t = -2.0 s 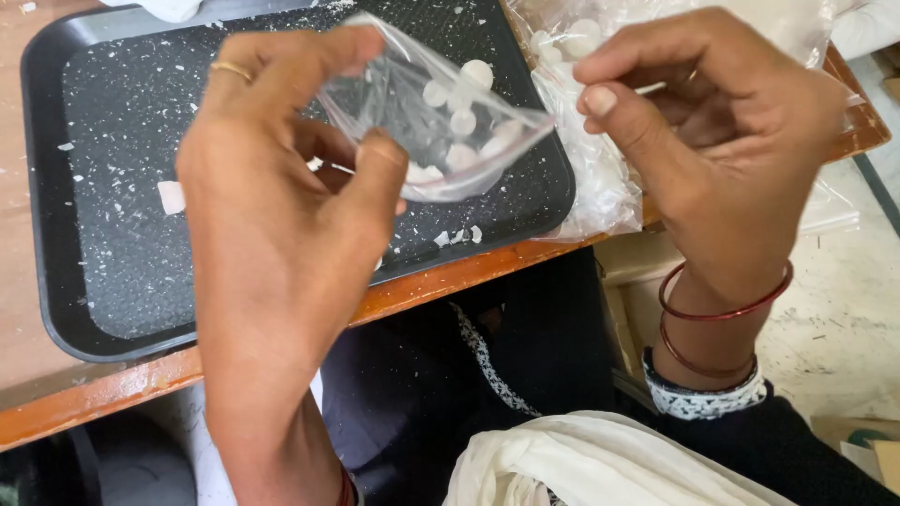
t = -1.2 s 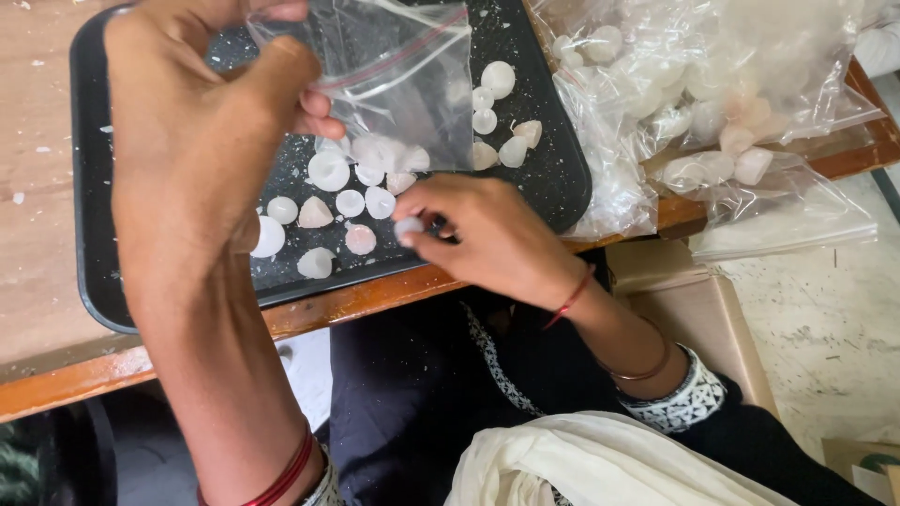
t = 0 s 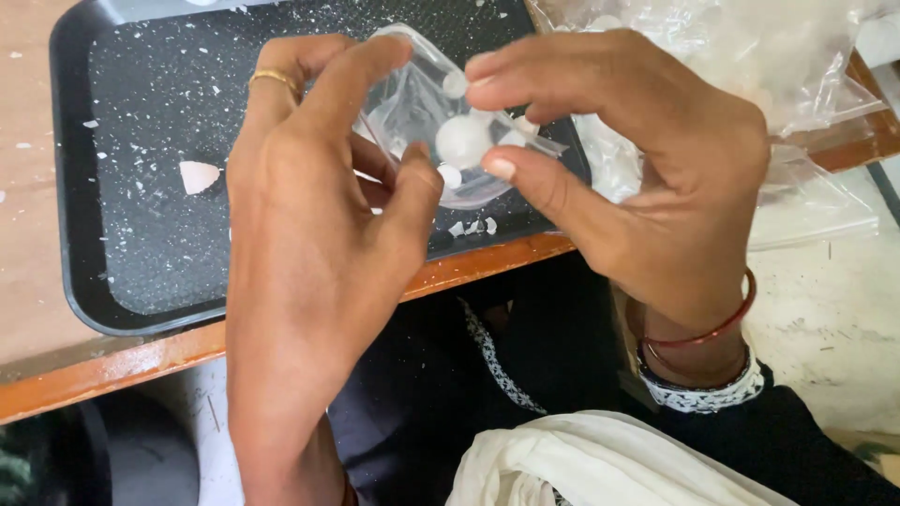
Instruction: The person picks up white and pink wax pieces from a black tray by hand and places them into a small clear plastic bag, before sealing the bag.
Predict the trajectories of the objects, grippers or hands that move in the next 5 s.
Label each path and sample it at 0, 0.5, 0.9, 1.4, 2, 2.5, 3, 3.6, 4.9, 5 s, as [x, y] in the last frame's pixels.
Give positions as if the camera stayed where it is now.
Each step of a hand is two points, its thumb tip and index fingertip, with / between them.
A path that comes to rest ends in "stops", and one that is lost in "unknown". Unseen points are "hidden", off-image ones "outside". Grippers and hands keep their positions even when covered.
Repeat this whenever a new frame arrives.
clear zip bag with red seal: [436, 124] [382, 70] [381, 67] [354, 61] [376, 87] [364, 97] [352, 110] [361, 118] [430, 230] [443, 232]
small white wax piece: [485, 89] [485, 89] [485, 89] [485, 89] [491, 91] [512, 54] [473, 16] [504, 37] hidden hidden
round white wax piece: [502, 68] [502, 68] [502, 68] [502, 68] [517, 79] [530, 88] [503, 65] hidden [517, 61] [517, 61]
large white wax piece: [259, 228] [259, 228] [342, 202] [413, 179] [437, 170] stops
left hand: [416, 152]/[398, 46] [279, 78]/outside [282, 76]/outside [232, 60]/outside [316, 73]/outside [286, 91]/[302, 3] [286, 111]/[289, 27] [283, 110]/[290, 34] [343, 248]/[316, 207] [350, 241]/[313, 197]
right hand: [509, 142]/[528, 82] [428, 268]/[410, 277] [281, 270]/[240, 235] [417, 218]/[392, 204] [478, 112]/[485, 77] [510, 74]/[500, 46] [524, 39]/[510, 24] [509, 60]/[499, 45] [543, 180]/[552, 169] [576, 168]/[584, 149]

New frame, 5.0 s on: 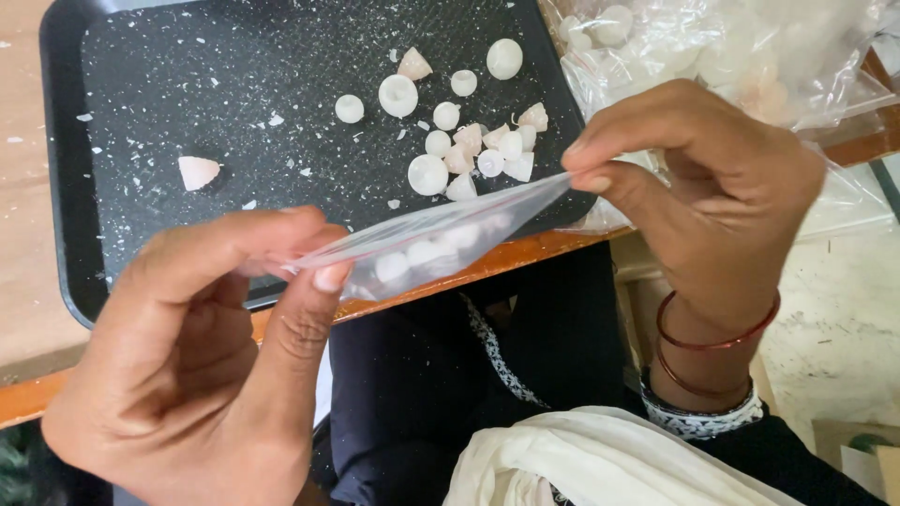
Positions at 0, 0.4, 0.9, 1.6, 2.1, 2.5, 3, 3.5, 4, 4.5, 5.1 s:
clear zip bag with red seal: [433, 242] [490, 277] [545, 182] [550, 210] [556, 202] [550, 208] [548, 215] [522, 222] [527, 222] [527, 228] [512, 224]
left hand: [334, 255]/[290, 211] [500, 264]/[435, 176] [516, 162]/[519, 138] [530, 180]/[519, 172] [531, 193]/[519, 168] [535, 197]/[529, 182] [534, 195]/[517, 182] [498, 214]/[481, 205] [510, 196]/[499, 183] [499, 197]/[496, 188] [498, 191]/[485, 180]
right hand: [574, 168]/[582, 148] [571, 185]/[622, 134] [597, 127]/[607, 106] [570, 182]/[576, 160] [582, 174]/[583, 157] [578, 185]/[582, 145] [568, 175]/[577, 169] [556, 198]/[572, 151] [553, 186]/[560, 183] [510, 201]/[545, 154] [513, 192]/[534, 155]

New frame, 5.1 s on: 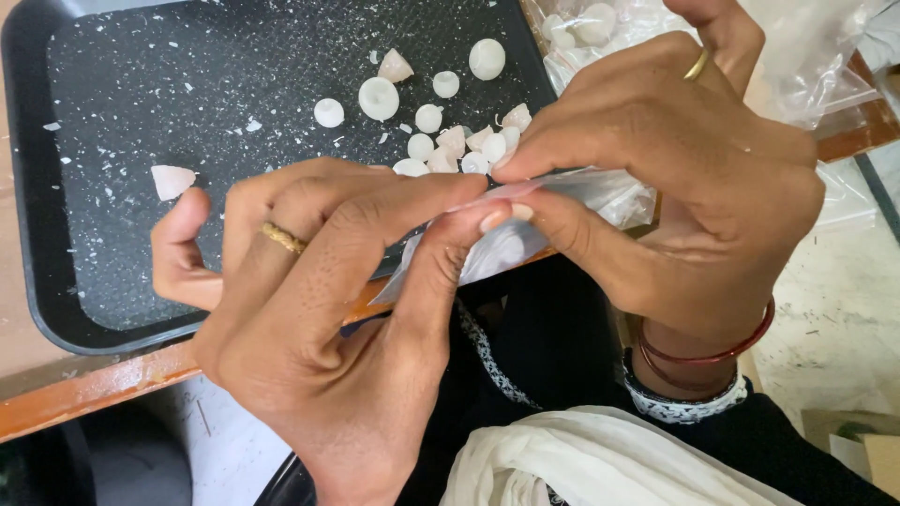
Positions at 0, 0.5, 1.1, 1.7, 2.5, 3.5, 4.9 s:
clear zip bag with red seal: [506, 236] [507, 238] [503, 234] [449, 221] [431, 109] [405, 92] [381, 96]
left hand: [491, 203]/[478, 192] [494, 199]/[479, 195] [492, 187]/[477, 205] [363, 197]/[340, 193] outside [406, 121]/[411, 105] [444, 176]/[438, 122]
right hand: [506, 202]/[527, 165] [503, 188]/[532, 167] [497, 187]/[526, 154] [553, 153]/[582, 143] [512, 157]/[498, 145] [494, 146]/[477, 39] [505, 119]/[504, 96]

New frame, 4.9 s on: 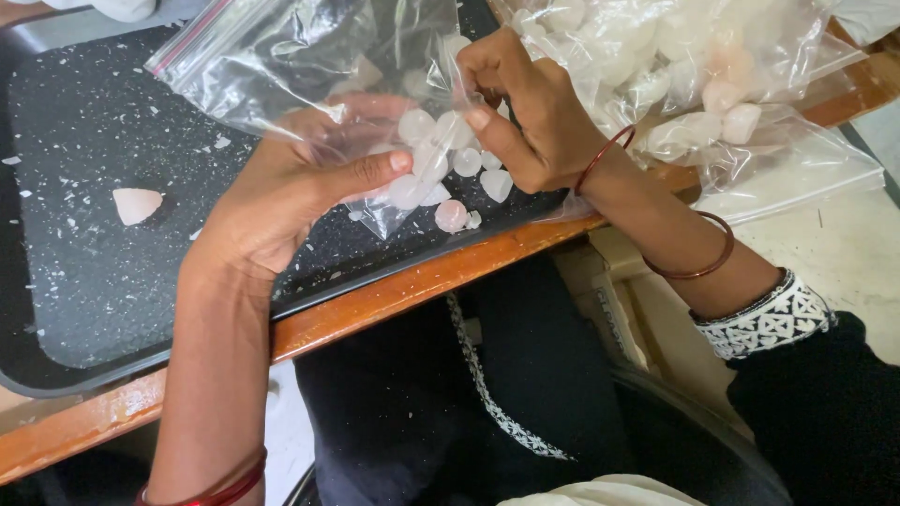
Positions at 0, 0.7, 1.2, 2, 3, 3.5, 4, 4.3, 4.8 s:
clear zip bag with red seal: [337, 91] [349, 94] [352, 103] [335, 64] [385, 106] [399, 112] [376, 110] [399, 109] [365, 93]
left hand: [412, 171]/[405, 117] [416, 164]/[415, 113] [400, 142]/[402, 92] [393, 114]/[394, 88] [327, 96]/[327, 83] [347, 110]/[346, 96] [361, 128]/[362, 112] [365, 118]/[371, 61] [348, 102]/[368, 64]
right hand: [475, 107]/[472, 82] [483, 109]/[471, 75] [476, 114]/[475, 50] [462, 90]/[446, 65] [502, 66]/[496, 64] [497, 45]/[491, 43] [464, 132]/[440, 99] [473, 89]/[462, 79] [480, 127]/[453, 95]

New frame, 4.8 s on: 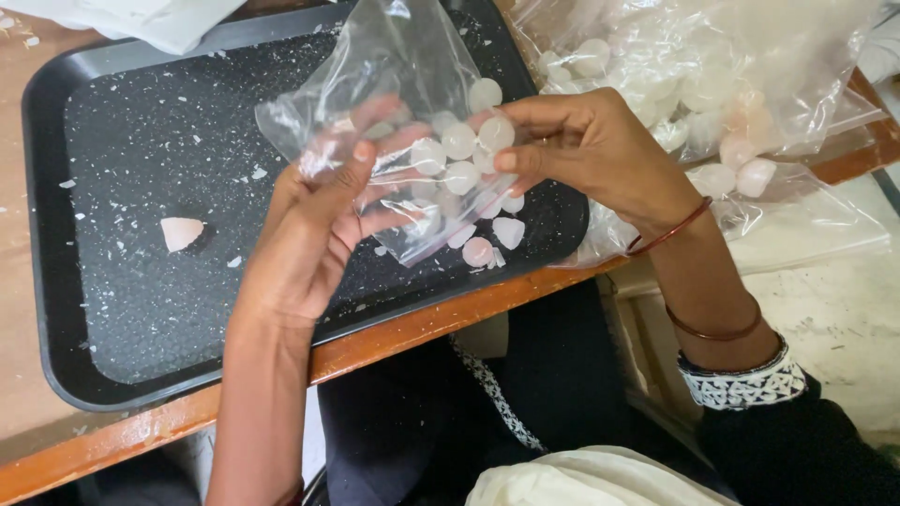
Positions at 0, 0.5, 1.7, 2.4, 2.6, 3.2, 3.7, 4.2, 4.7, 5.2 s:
clear zip bag with red seal: [394, 134] [416, 152] [699, 73] [689, 81] [689, 81] hidden hidden hidden hidden hidden
crinkled clear plastic bag: hidden hidden hidden hidden hidden hidden [428, 58] [459, 63] [395, 76] [376, 124]
left hand: [378, 146]/[397, 104] [414, 199]/[419, 153] [423, 197]/[422, 155] [431, 206]/[439, 171] [432, 206]/[443, 171] [441, 209]/[455, 182] [330, 44]/[358, 48] [396, 118]/[396, 70] [354, 83]/[348, 76] [376, 111]/[351, 88]
right hand: [502, 165]/[476, 131] [517, 144]/[520, 132] [808, 25]/[795, 15] [719, 92]/[796, 5] [714, 133]/[766, 86] [709, 105]/[710, 123] outside/[501, 15] outside/[491, 15] outside [461, 231]/[398, 165]

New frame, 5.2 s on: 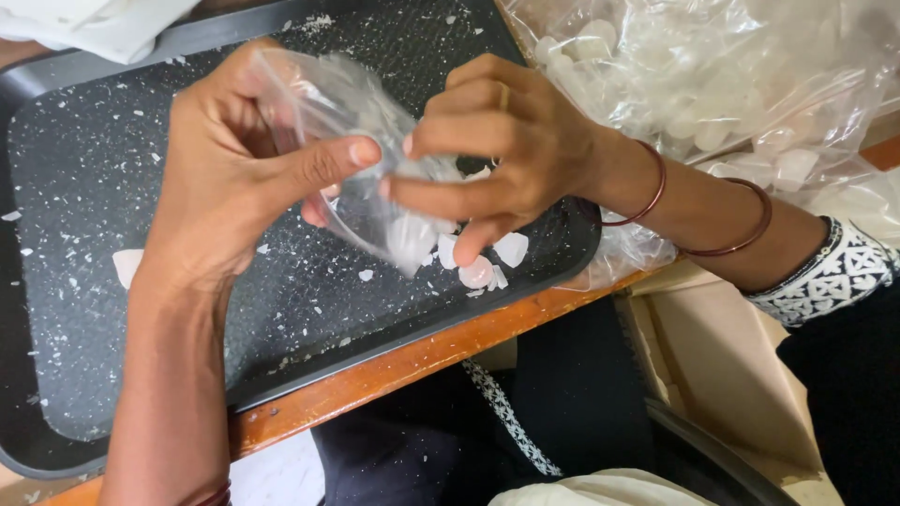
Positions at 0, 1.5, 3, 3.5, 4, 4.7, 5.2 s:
crinkled clear plastic bag: [368, 162] [338, 222] [348, 126] [241, 88] [340, 165] [349, 203] [227, 126]
pink wax cone: [460, 221] [460, 221] [460, 221] [460, 221] [456, 218] [397, 165] [262, 105]
left hand: [368, 148]/[337, 121] [334, 151]/[336, 135] [268, 161]/[314, 96] [169, 157]/[186, 99] [299, 170]/[336, 138] [345, 209]/[385, 151] [207, 126]/[239, 104]
right hand: [470, 279]/[395, 205] [394, 208]/[361, 225] [455, 115]/[451, 121] [460, 122]/[450, 141] [475, 232]/[442, 217] [421, 136]/[408, 140] [477, 36]/[452, 46]

